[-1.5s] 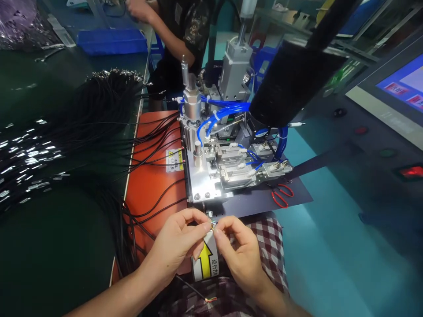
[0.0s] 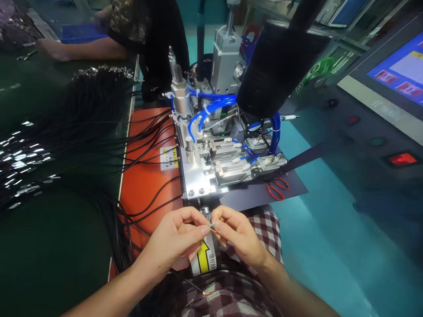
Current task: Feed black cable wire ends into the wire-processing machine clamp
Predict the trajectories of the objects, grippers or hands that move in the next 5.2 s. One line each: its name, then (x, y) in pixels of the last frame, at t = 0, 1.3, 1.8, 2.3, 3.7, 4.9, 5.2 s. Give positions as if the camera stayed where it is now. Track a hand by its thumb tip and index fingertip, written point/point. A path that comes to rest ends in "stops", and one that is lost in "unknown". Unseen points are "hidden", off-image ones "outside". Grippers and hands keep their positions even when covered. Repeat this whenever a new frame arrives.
black cable with stripped wire ends: (210, 227) (209, 228) (210, 228) (210, 228) (209, 228) (205, 211) (206, 210)
left hand: (213, 226)/(208, 230) (213, 224)/(207, 231) (214, 225)/(206, 233) (214, 226)/(206, 234) (215, 225)/(206, 233) (196, 220)/(207, 215) (192, 221)/(207, 212)
right hand: (214, 221)/(217, 229) (212, 224)/(216, 231) (214, 226)/(218, 233) (218, 230)/(218, 235) (212, 225)/(214, 231) (211, 207)/(213, 213) (211, 208)/(213, 213)

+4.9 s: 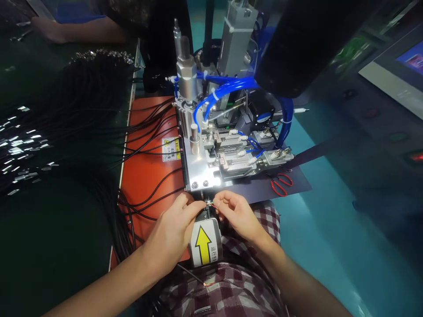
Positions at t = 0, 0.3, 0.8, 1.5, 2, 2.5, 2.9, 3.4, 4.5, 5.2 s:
black cable with stripped wire ends: (207, 203) (208, 203) (209, 204) (210, 204) (210, 203) (209, 204) (209, 203) (210, 203) (209, 203) (213, 221)
left hand: (197, 213)/(209, 208) (194, 214)/(209, 204) (194, 216)/(208, 204) (193, 215)/(208, 204) (192, 216)/(208, 204) (191, 215)/(208, 204) (191, 216)/(209, 203) (192, 216)/(209, 204) (195, 216)/(208, 204) (215, 221)/(212, 225)
right hand: (213, 200)/(215, 207) (213, 200)/(215, 206) (212, 200)/(216, 209) (212, 200)/(216, 208) (212, 200)/(216, 208) (212, 200)/(216, 207) (212, 200)/(216, 208) (213, 201)/(219, 209) (215, 200)/(216, 205) (219, 223)/(220, 228)

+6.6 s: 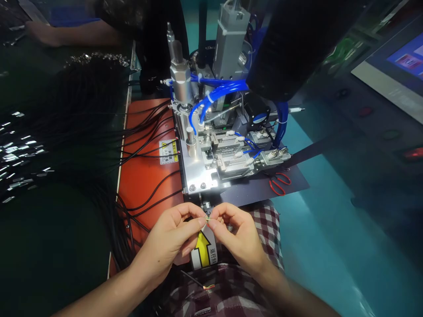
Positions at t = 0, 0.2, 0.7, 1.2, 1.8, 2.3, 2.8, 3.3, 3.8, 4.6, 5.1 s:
black cable with stripped wire ends: (207, 220) (206, 219) (207, 219) (207, 220) (206, 218) (207, 219) (211, 222) (207, 206) stops
left hand: (208, 217)/(206, 224) (207, 215)/(206, 222) (207, 216)/(206, 222) (209, 216)/(207, 222) (207, 213)/(206, 220) (208, 215)/(206, 223) (211, 221)/(209, 225) (196, 217)/(208, 209) stops
right hand: (209, 219)/(212, 224) (209, 220)/(211, 223) (209, 219)/(211, 223) (209, 218)/(212, 223) (208, 219)/(211, 223) (212, 218)/(211, 221) (213, 220)/(218, 227) (213, 202)/(217, 208) (212, 202)/(215, 208) (215, 203)/(215, 209) (215, 203)/(215, 209)

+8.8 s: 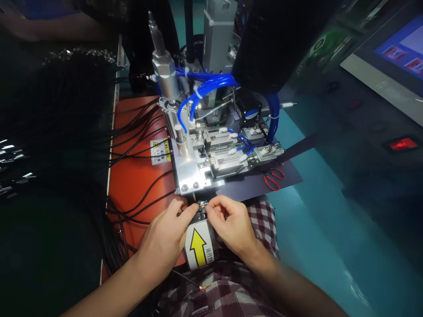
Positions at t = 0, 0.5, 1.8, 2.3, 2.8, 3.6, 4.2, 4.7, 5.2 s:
black cable with stripped wire ends: (196, 285) (196, 285) (196, 285) (196, 285) (196, 285) (186, 232) (206, 222) (209, 220) (206, 217)
left hand: (188, 218)/(198, 208) (183, 223)/(196, 206) (187, 218)/(199, 205) (165, 236)/(180, 212) (156, 249)/(169, 219) (180, 242)/(197, 234) (205, 230)/(206, 236) (207, 226)/(217, 226) (209, 220)/(210, 227)
right hand: (208, 208)/(209, 214) (209, 198)/(210, 208) (206, 196)/(208, 206) (205, 198)/(207, 207) (224, 195)/(219, 204) (225, 217)/(216, 224) (215, 218)/(215, 225) (210, 215)/(215, 221) (214, 202)/(213, 212)

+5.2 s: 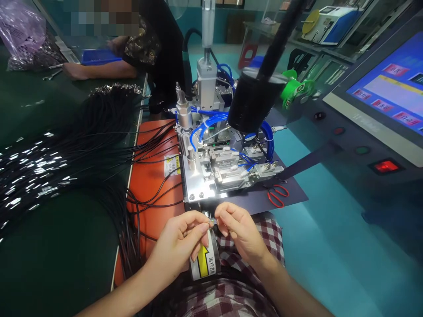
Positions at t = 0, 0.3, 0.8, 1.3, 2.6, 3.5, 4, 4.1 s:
right hand: (218, 210)/(217, 219) (215, 216)/(219, 220) (212, 225)/(213, 230) (208, 228)/(210, 235) (210, 225)/(213, 229) (217, 225)/(217, 231) (214, 224)/(216, 231) (217, 221)/(216, 227)

